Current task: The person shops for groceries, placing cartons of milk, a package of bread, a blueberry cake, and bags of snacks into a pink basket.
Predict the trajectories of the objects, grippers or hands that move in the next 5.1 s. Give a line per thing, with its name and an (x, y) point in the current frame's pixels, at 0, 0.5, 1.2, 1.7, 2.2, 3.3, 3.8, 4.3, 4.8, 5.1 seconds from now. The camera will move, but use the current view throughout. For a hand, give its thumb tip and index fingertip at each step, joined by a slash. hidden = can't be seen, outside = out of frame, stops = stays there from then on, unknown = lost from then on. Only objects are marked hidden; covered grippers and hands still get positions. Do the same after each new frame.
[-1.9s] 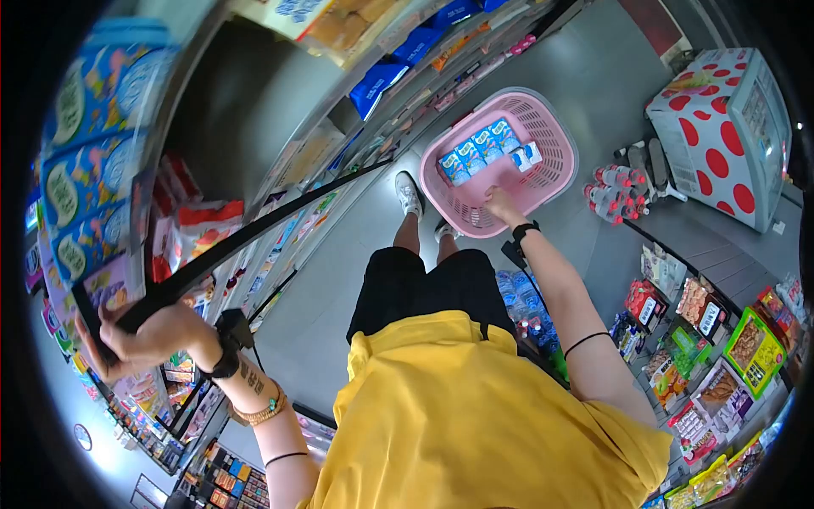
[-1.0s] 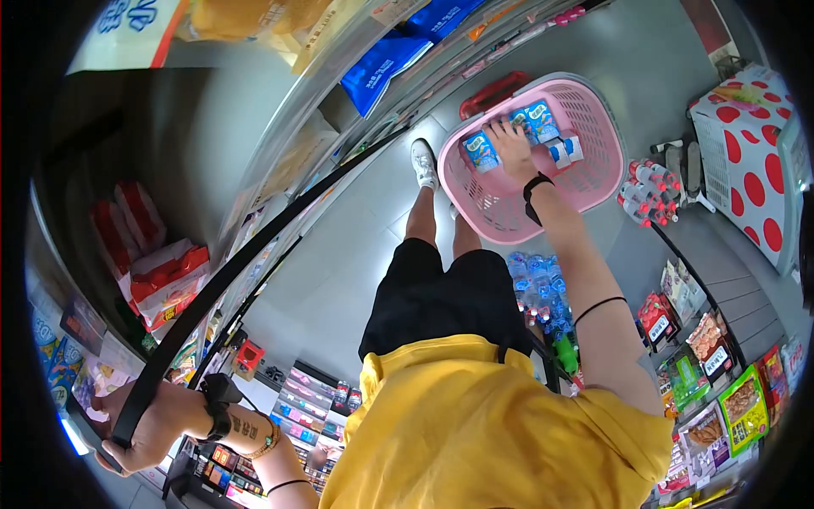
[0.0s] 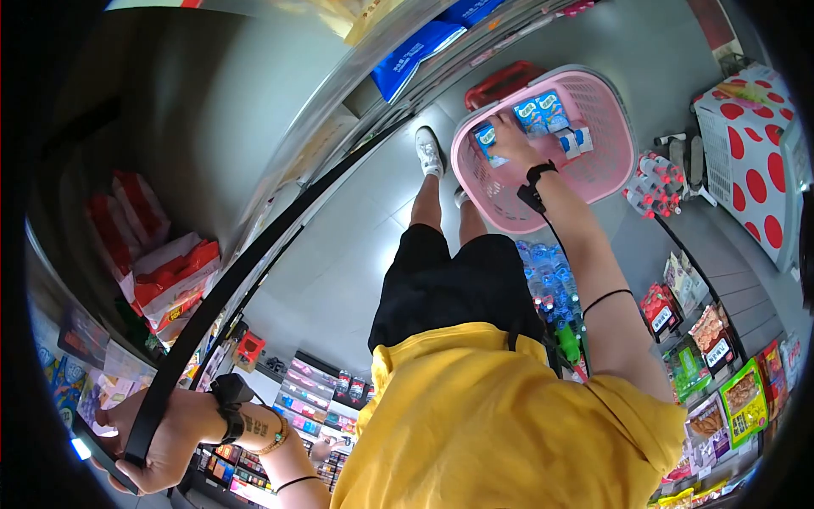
pair of blue drink cartons: (492, 143) (488, 150) (501, 166) (510, 265) hidden hidden hidden hidden hidden hidden
left hand: (117, 454)/(116, 463) (117, 452)/(115, 465) (100, 422)/(107, 450) unknown
right hand: (489, 151)/(486, 115) (488, 153)/(486, 123) (495, 174)/(500, 137) (511, 274)/(518, 218) unknown

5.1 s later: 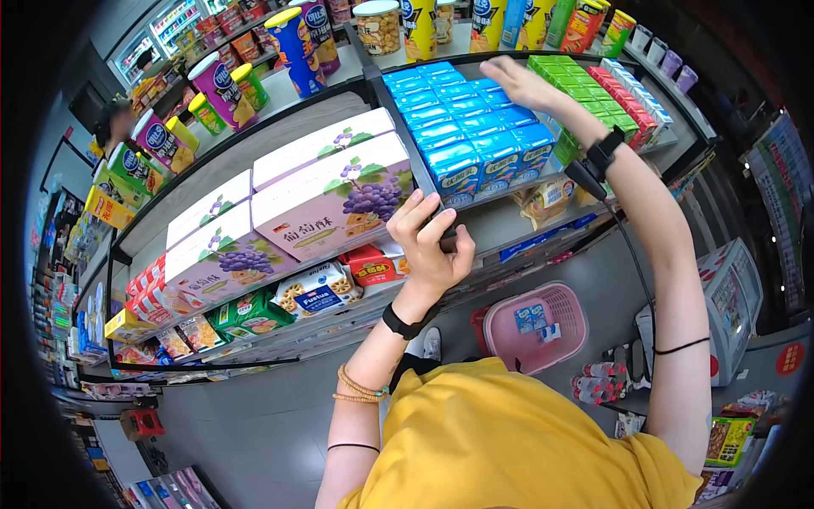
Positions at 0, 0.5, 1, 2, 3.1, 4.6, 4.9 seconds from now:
left hand: (456, 228)/(449, 212) (465, 227)/(452, 210) (472, 218)/(449, 211) (418, 218)/(396, 210) (456, 247)/(446, 235) (459, 242)/(457, 226) (460, 233)/(458, 216)
right hand: (484, 65)/(491, 64) (687, 435)/(640, 443) (713, 431)/(704, 432) (533, 327)/(533, 314) (533, 316)/(532, 304) (518, 317)/(525, 305) (516, 320)/(525, 303)

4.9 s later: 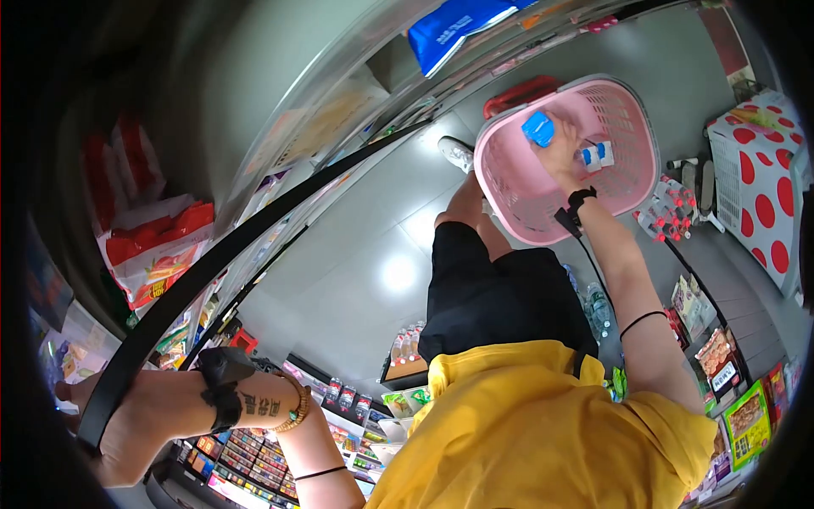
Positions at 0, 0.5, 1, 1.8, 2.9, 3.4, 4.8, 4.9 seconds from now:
pair of blue drink cartons: (539, 130) (546, 149) (586, 260) hidden hidden hidden hidden hidden
right hand: (536, 140)/(547, 112) (534, 159)/(555, 133) (573, 269)/(611, 230) unknown

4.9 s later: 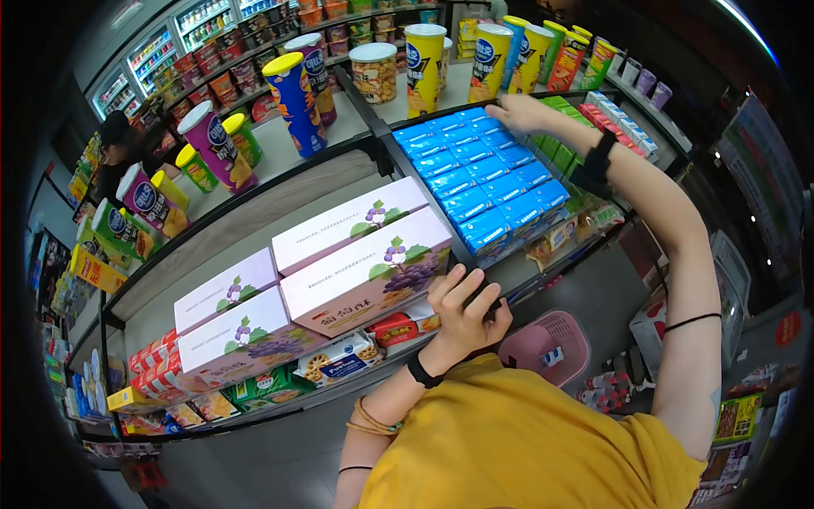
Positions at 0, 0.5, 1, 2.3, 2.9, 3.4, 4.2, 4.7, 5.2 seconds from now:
pair of white milk cartons: (551, 356) (551, 356) (551, 356) (551, 356) (551, 356) (551, 356) (549, 354) (569, 336) (589, 340)
left hand: (498, 299)/(495, 287) (498, 304)/(497, 286) (495, 304)/(495, 285) (512, 277)/(503, 279) (496, 288)/(489, 279) (490, 284)/(483, 277) (478, 290)/(466, 281) (501, 287)/(492, 277) (505, 288)/(494, 278)
right hand: (487, 111)/(499, 115) (665, 450)/(607, 462) outside (560, 420)/(561, 415) (555, 381)/(555, 383) (556, 363)/(561, 349) (547, 358)/(553, 346) (582, 342)/(575, 334) (608, 349)/(590, 336)

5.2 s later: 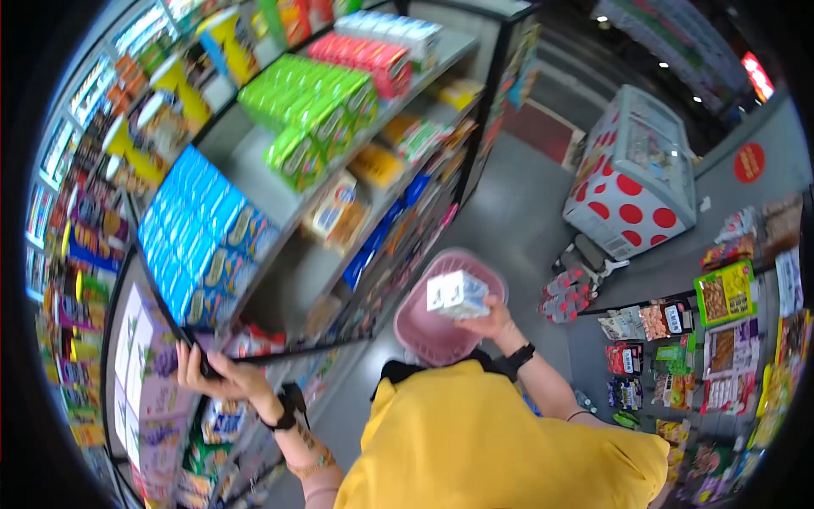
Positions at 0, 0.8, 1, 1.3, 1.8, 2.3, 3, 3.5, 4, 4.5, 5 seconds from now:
pair of white milk cartons: (458, 294) (493, 338) (493, 338) (494, 339) (484, 329) (482, 329) stops
right hand: (485, 297)/(458, 288) (492, 351)/(495, 329) (493, 351)/(494, 329) (494, 352)/(495, 331) (481, 343)/(482, 321) (479, 343)/(481, 321) stops

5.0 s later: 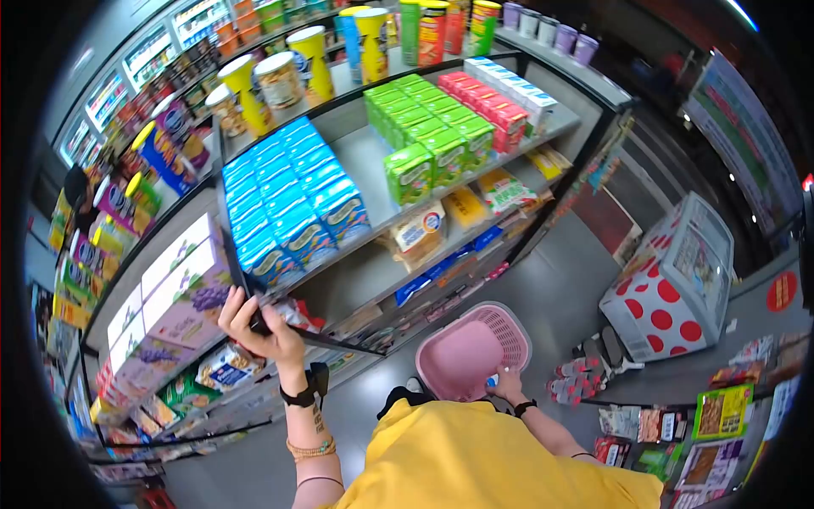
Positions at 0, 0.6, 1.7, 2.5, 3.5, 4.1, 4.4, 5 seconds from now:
pair of white milk cartons: (493, 380) (501, 370) (574, 100) (550, 101) (561, 99) stops
right hand: (488, 389)/(499, 370) (501, 372)/(509, 357) (579, 89)/(590, 97) (546, 91)/(551, 86) (556, 98)/(571, 92) (555, 105)/(580, 86) (549, 111)/(576, 99) (548, 112)/(576, 101)

